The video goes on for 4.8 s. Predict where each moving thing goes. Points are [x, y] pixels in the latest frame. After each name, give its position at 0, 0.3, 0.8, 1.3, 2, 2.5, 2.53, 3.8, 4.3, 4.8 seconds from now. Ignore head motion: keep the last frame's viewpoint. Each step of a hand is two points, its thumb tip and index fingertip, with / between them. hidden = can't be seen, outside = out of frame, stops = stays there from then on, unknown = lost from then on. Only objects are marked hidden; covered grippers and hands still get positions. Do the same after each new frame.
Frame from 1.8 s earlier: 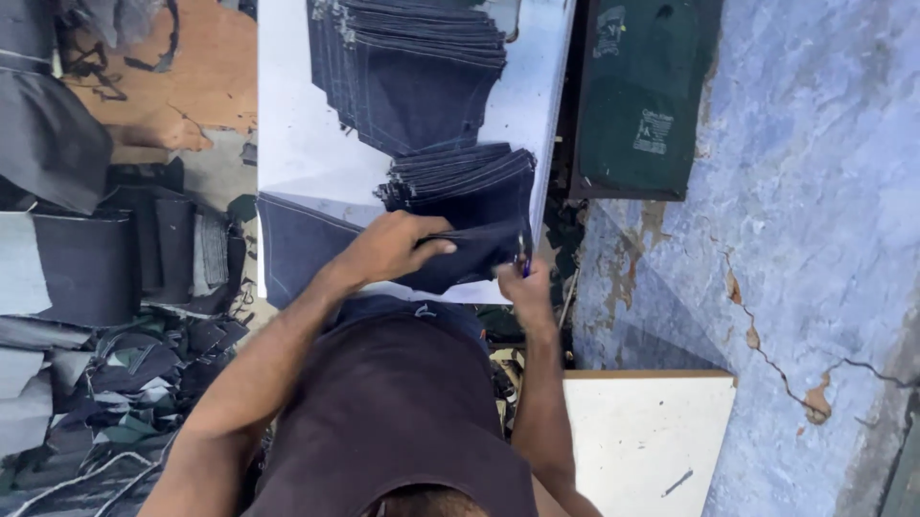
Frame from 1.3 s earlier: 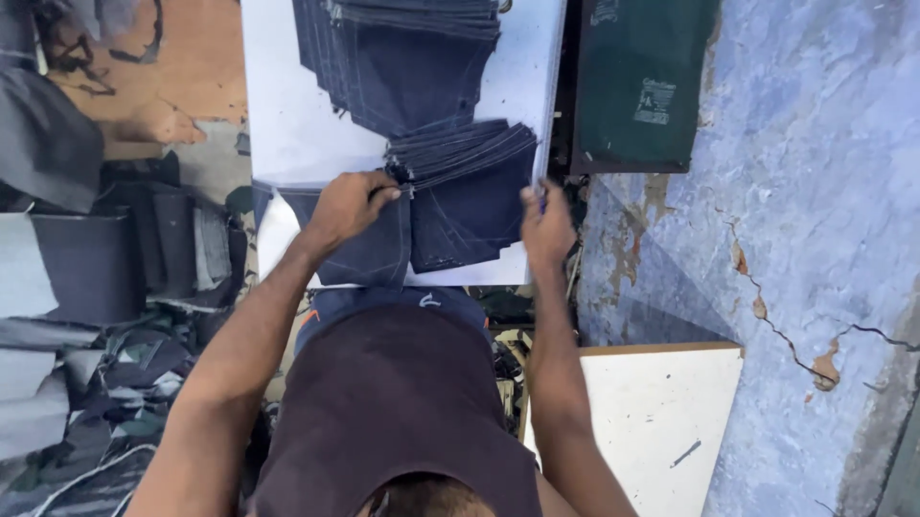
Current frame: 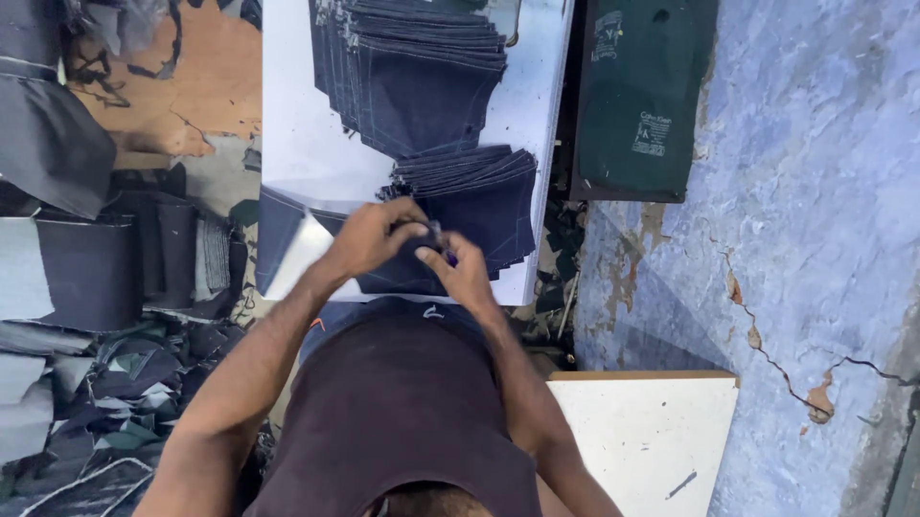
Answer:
thread snips with purple handle: [443, 244] [558, 238] [439, 223] [440, 229] [479, 226] [457, 199] [448, 211] [445, 248] [535, 221] [445, 196]
dark denim pocket piece: [395, 261] [477, 256] [487, 214] [487, 214] hidden hidden hidden hidden hidden hidden
dark denim pocket piece: hidden [347, 253] [385, 233] [392, 248] [487, 215] [487, 215] [487, 215] hidden hidden hidden
dark denim pocket piece: hidden hidden hidden hidden [383, 233] [388, 242] [390, 244] [484, 221] hidden hidden
dark denim pocket piece: hidden hidden hidden hidden hidden hidden hidden [395, 263] [494, 222] [494, 222]
left hand: [422, 230]/[420, 222] [398, 227]/[399, 221] [411, 205]/[404, 190] [416, 217]/[416, 206] [403, 195]/[401, 187] [406, 209]/[405, 203] [408, 213]/[409, 207] [412, 229]/[413, 223] [406, 202]/[402, 199] [401, 202]/[398, 199]
right hand: [426, 246]/[436, 239] [535, 228]/[538, 241] [433, 233]/[449, 219] [424, 234]/[444, 219] [469, 229]/[488, 221] [440, 205]/[459, 196] [435, 215]/[451, 207] [424, 247]/[437, 241] [529, 213]/[540, 215] [438, 201]/[452, 196]

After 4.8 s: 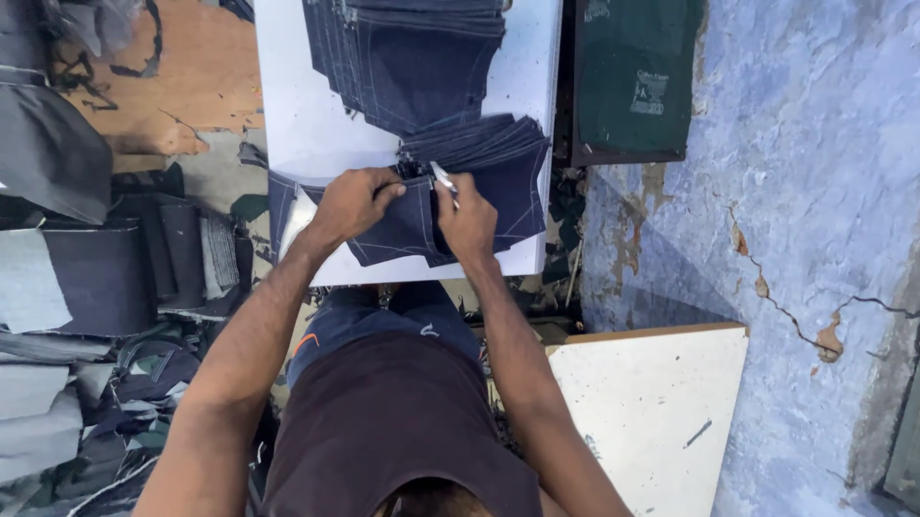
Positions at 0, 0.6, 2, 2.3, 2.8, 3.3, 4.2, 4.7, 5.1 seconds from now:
thread snips with purple handle: [446, 182] [582, 188] [474, 214] [449, 186] [551, 216] [458, 214] [595, 199] [455, 204] [447, 229]
dark denim pocket piece: [392, 225] [497, 211] hidden hidden hidden hidden hidden hidden hidden
dark denim pocket piece: hidden [389, 232] [503, 195] [503, 195] hidden hidden hidden hidden hidden
dark denim pocket piece: hidden hidden [396, 226] [392, 229] [472, 241] [501, 198] hidden hidden hidden
dark denim pocket piece: hidden hidden hidden hidden [316, 219] [397, 225] [512, 222] [507, 201] hidden
left hand: [401, 191]/[398, 188] [407, 194]/[404, 187] [415, 195]/[413, 190] [413, 197]/[411, 193] [404, 212]/[402, 207] [424, 194]/[422, 189] [420, 201]/[417, 197] [421, 191]/[418, 186] [426, 213]/[427, 206]
right hand: [438, 187]/[452, 181] [560, 183]/[577, 188] [464, 219]/[482, 206] [445, 194]/[456, 193] [529, 207]/[533, 222] [448, 220]/[470, 208] [577, 189]/[575, 200] [446, 212]/[463, 198] [432, 234]/[441, 223]

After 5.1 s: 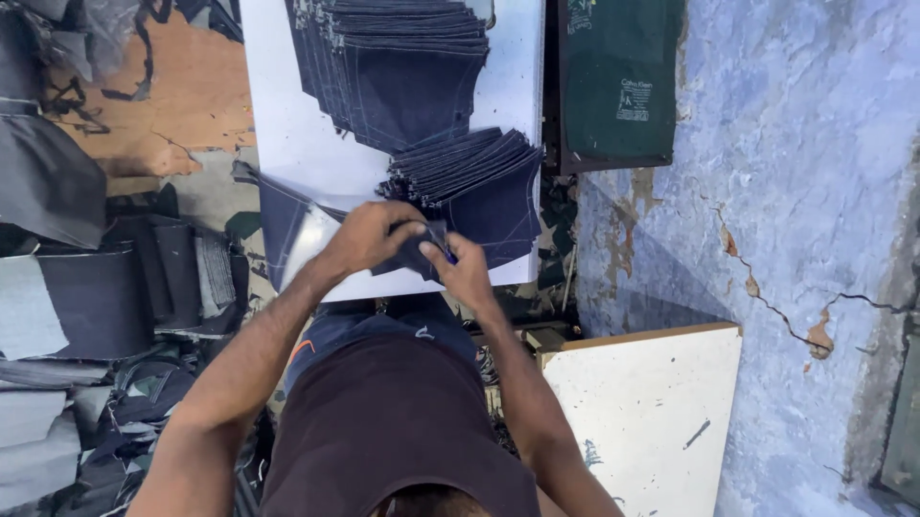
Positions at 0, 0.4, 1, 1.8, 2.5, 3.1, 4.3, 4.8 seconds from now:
thread snips with purple handle: [441, 244] [578, 202] [450, 208] [479, 231] [460, 266] [511, 194] [461, 206] [573, 185]
dark denim pocket piece: [402, 251] [498, 217] [498, 217] hidden hidden hidden hidden hidden
dark denim pocket piece: hidden [395, 239] [393, 242] [497, 213] [497, 213] hidden hidden hidden
dark denim pocket piece: hidden hidden hidden [403, 240] [421, 262] [490, 227] [500, 210] hidden
dark denim pocket piece: hidden hidden hidden hidden hidden [386, 236] [388, 249] [487, 211]
left hand: [420, 230]/[421, 223] [410, 206]/[408, 202] [403, 216]/[401, 211] [411, 216]/[410, 211] [428, 243]/[427, 239] [448, 209]/[439, 207] [408, 217]/[403, 201] [393, 209]/[391, 201]
right hand: [427, 250]/[436, 238] [564, 200]/[579, 205] [444, 214]/[455, 208] [472, 232]/[491, 223] [436, 271]/[442, 260] [491, 195]/[519, 187] [447, 213]/[462, 208] [553, 185]/[570, 188]

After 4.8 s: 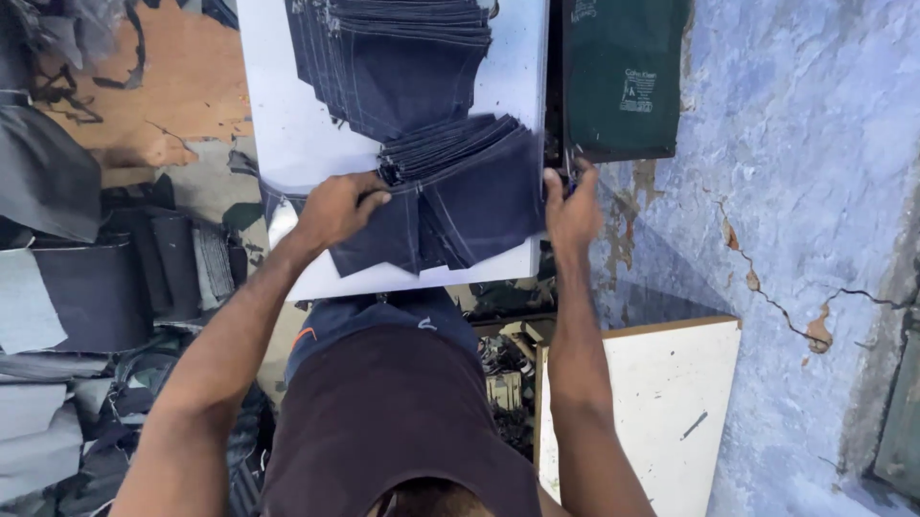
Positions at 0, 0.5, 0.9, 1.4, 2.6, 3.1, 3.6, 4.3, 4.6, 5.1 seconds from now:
thread snips with purple handle: [569, 175] [437, 206] [429, 198] [482, 248] [497, 238] [448, 218] [435, 239] [444, 218] [436, 209] [425, 198]
dark denim pocket piece: [377, 234] [382, 235] [381, 237] [431, 256] [482, 192] hidden hidden hidden hidden hidden
dark denim pocket piece: hidden hidden hidden [294, 235] [436, 250] [487, 200] [487, 200] hidden hidden hidden
dark denim pocket piece: hidden hidden hidden hidden [294, 222] [379, 235] [394, 254] [493, 197] stops
left hand: [386, 199]/[384, 191] [390, 200]/[389, 196] [389, 201]/[388, 195] [405, 243]/[405, 235] [403, 235]/[403, 226] [400, 202]/[399, 196] [412, 229]/[415, 222] [401, 205]/[400, 198] stops
right hand: [549, 175]/[566, 178] [428, 212]/[446, 201] [424, 209]/[440, 196] [460, 245]/[467, 251] [472, 237]/[475, 236] [438, 225]/[457, 212] [420, 244]/[430, 236] [436, 225]/[452, 209] [430, 221]/[446, 210] [422, 205]/[435, 196]

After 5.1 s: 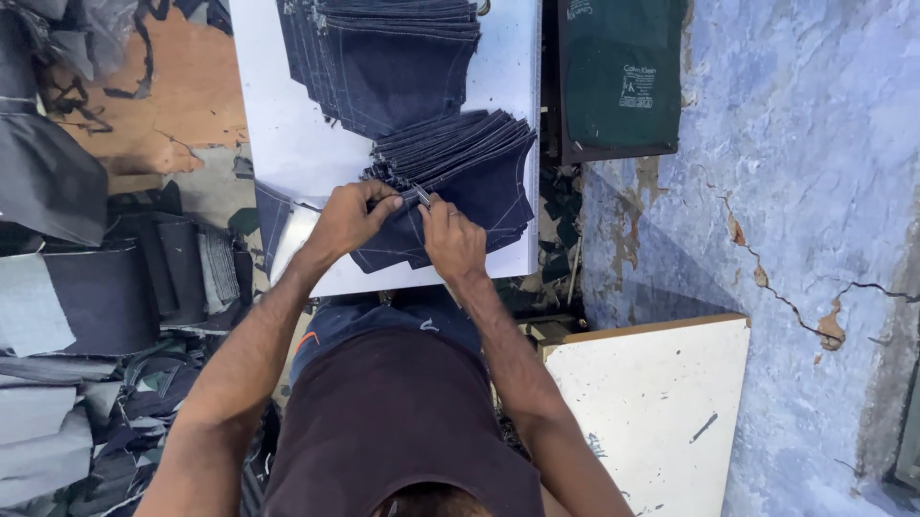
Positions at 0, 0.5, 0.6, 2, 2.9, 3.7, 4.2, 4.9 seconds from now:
thread snips with purple handle: [425, 200] [440, 200] [441, 221] [440, 250] [436, 202] [519, 211] [443, 198] [538, 203]
dark denim pocket piece: [388, 238] [389, 243] [392, 249] [487, 200] hidden hidden hidden hidden
dark denim pocket piece: hidden hidden hidden [403, 264] [496, 203] hidden hidden hidden
dark denim pocket piece: hidden hidden hidden hidden [397, 238] [492, 206] [492, 206] hidden
dark denim pocket piece: hidden hidden hidden hidden hidden [395, 233] [389, 237] [491, 204]
left hand: [398, 202]/[395, 200] [399, 214]/[396, 208] [405, 223]/[403, 216] [413, 241]/[416, 235] [400, 207]/[400, 200] [410, 206]/[409, 198] [403, 211]/[401, 202] [413, 201]/[409, 197]
right hand: [422, 207]/[436, 198] [430, 208]/[446, 196] [425, 229]/[441, 218] [422, 254]/[434, 259] [435, 211]/[445, 201] [510, 208]/[522, 202] [435, 208]/[445, 201] [521, 192]/[540, 185]

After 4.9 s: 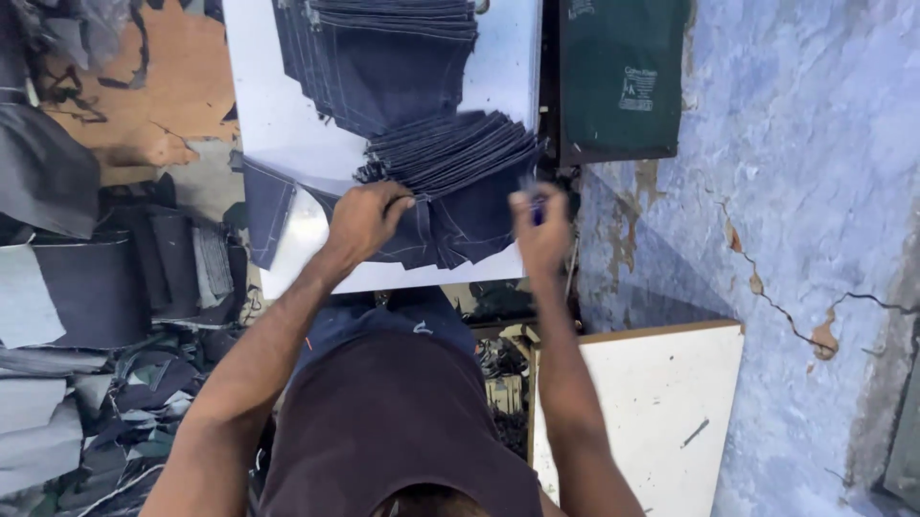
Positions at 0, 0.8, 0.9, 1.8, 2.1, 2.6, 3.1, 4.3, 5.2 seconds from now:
thread snips with purple handle: [535, 205] [422, 204] [428, 199] [490, 188] [484, 188] [446, 218] [430, 189] [425, 194] [478, 222]
dark denim pocket piece: [391, 234] [383, 238] [380, 236] [486, 213] [476, 216] [495, 203] [495, 203] hidden hidden
dark denim pocket piece: hidden hidden hidden [377, 233] [377, 235] [382, 238] [380, 236] [490, 206] hidden
dark denim pocket piece: hidden hidden hidden hidden hidden hidden hidden [381, 233] [479, 206]
left hand: [409, 201]/[405, 198] [395, 207]/[394, 201] [396, 208]/[395, 201] [438, 193]/[424, 193] [428, 193]/[410, 184] [396, 200]/[392, 196] [391, 202]/[388, 198] [390, 203]/[390, 199] [400, 203]/[397, 199]
right hand: [518, 194]/[538, 188] [420, 217]/[434, 204] [425, 208]/[437, 205] [465, 187]/[496, 175] [463, 180]/[494, 176] [436, 224]/[459, 204] [424, 200]/[435, 195] [422, 202]/[432, 196] [467, 223]/[486, 215]

